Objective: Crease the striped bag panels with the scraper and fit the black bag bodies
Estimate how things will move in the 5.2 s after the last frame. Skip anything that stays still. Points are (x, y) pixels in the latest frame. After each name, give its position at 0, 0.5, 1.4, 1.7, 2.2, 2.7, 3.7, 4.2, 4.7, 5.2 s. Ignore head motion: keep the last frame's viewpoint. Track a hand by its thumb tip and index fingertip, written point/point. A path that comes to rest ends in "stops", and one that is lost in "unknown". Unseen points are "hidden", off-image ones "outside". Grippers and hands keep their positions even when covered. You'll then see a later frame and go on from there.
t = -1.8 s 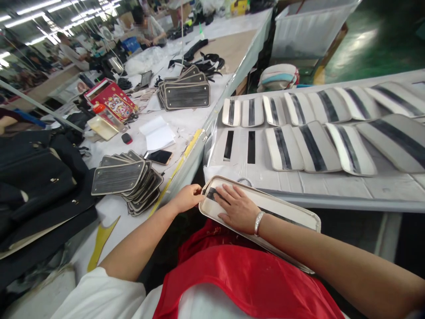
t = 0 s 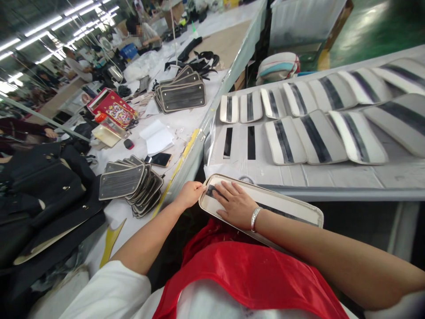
white bag panel with black stripe: (260, 213) (261, 214) (261, 213) (261, 214) (260, 211) (257, 209) (254, 214) (254, 211) (251, 208) (248, 208)
left hand: (207, 188)/(203, 197) (201, 182)/(206, 193) (201, 184)/(204, 192) (204, 187)/(201, 192) (210, 189)/(202, 189) (210, 190)/(206, 186) (286, 238)/(302, 231) (282, 249)/(298, 229) (282, 248)/(299, 221) (281, 249)/(303, 223)

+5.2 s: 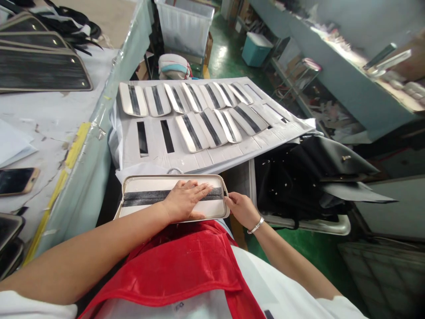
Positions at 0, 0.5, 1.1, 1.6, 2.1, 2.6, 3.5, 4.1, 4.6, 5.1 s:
left hand: (204, 216)/(212, 189) (204, 216)/(211, 192) (203, 215)/(210, 193) (203, 215)/(210, 193) (203, 216)/(210, 193) (204, 215)/(210, 192) (115, 183)/(118, 182) (127, 190)/(120, 194) (169, 176)/(174, 164) (168, 176)/(175, 173)
right hand: (225, 196)/(226, 205) (227, 196)/(226, 204) (225, 197)/(223, 202) (227, 195)/(221, 199) (219, 193)/(225, 196) (218, 192)/(225, 200) (217, 193)/(222, 202) (216, 192)/(225, 198) (204, 180)/(205, 175) (181, 173)/(181, 175)

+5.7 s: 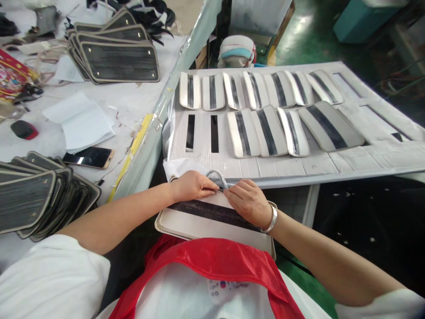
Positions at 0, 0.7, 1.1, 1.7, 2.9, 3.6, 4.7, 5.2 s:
white bag panel with black stripe: (216, 215) (215, 215) (218, 216) (222, 218) (212, 216) (205, 213) (210, 212) (212, 217)
left hand: (214, 193)/(220, 190) (211, 196)/(217, 195) (231, 201)/(226, 198) (238, 200)/(244, 199) (186, 185)/(194, 175) (182, 184)/(188, 180) (194, 199)/(197, 190) (197, 215)/(205, 199)
right hand: (228, 196)/(225, 194) (226, 205)/(223, 200) (253, 204)/(251, 191) (260, 205)/(255, 198) (193, 181)/(197, 184) (192, 186)/(193, 187) (213, 202)/(208, 191) (233, 220)/(224, 208)

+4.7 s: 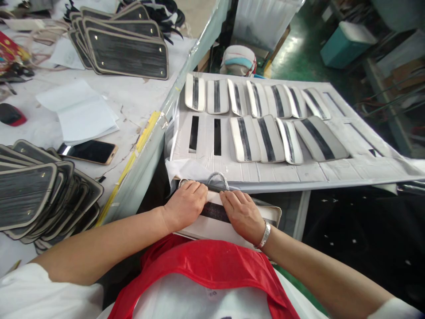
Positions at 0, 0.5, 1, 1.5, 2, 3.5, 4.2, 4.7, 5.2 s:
white bag panel with black stripe: (222, 214) (229, 225) (230, 236) (226, 230) (227, 230) (233, 233) (231, 232) (224, 243) (220, 236)
left hand: (207, 200)/(209, 192) (213, 217)/(219, 201) (213, 255)/(215, 246) (211, 246)/(209, 246) (218, 239)/(227, 229) (240, 264)/(242, 256) (249, 264)/(245, 255) (175, 246)/(176, 236) (177, 233)/(179, 234)
right hand: (225, 204)/(219, 193) (246, 222)/(237, 211) (231, 259)/(229, 254) (225, 248)/(229, 251) (228, 242)/(237, 234) (259, 253)/(260, 257) (260, 259)/(266, 256) (200, 247)/(202, 243) (200, 238)/(205, 240)

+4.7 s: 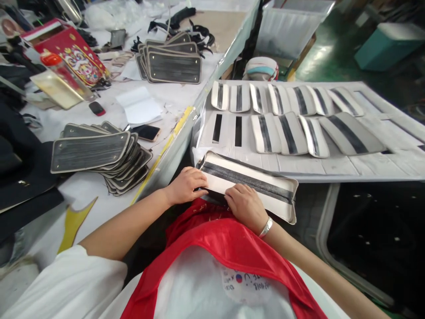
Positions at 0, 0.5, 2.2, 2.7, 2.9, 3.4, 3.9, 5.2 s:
white bag panel with black stripe: (247, 184) (244, 179) (206, 171) (206, 171) (206, 171) (206, 171) (254, 185) (244, 189)
yellow plastic scraper: (73, 222) (73, 222) (73, 222) (88, 232) (94, 228) (129, 228) (333, 196) (305, 194)
left hand: (206, 193)/(206, 189) (208, 185)/(208, 187) (124, 198)/(103, 188) (120, 239)/(90, 225) (119, 238)/(94, 224) (126, 245)/(125, 227) (293, 188)/(302, 159) (303, 176)/(293, 183)

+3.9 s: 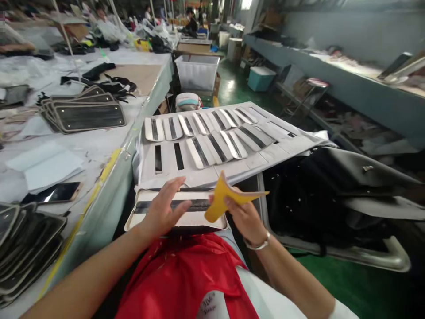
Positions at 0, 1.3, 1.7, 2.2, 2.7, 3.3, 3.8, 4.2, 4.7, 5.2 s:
yellow plastic scraper: (224, 197) (230, 195) (229, 196) (228, 198) (227, 202) (227, 208) (232, 215) (232, 208) (234, 213) (250, 233)
left hand: (192, 203)/(191, 178) (219, 183)/(217, 190) (218, 185)/(213, 191) (217, 186)/(212, 193) (216, 188)/(219, 192) (217, 194)/(220, 191) (216, 190)/(217, 194) (223, 186)/(219, 194) (224, 195)/(222, 195) (225, 239)/(226, 223)
right hand: (223, 200)/(214, 198) (221, 180)/(226, 187) (219, 182)/(224, 188) (219, 183)/(224, 189) (219, 185)/(224, 193) (222, 191)/(228, 202) (225, 201)/(227, 205) (230, 196)/(230, 198) (230, 196)/(235, 207) (240, 217)/(241, 233)

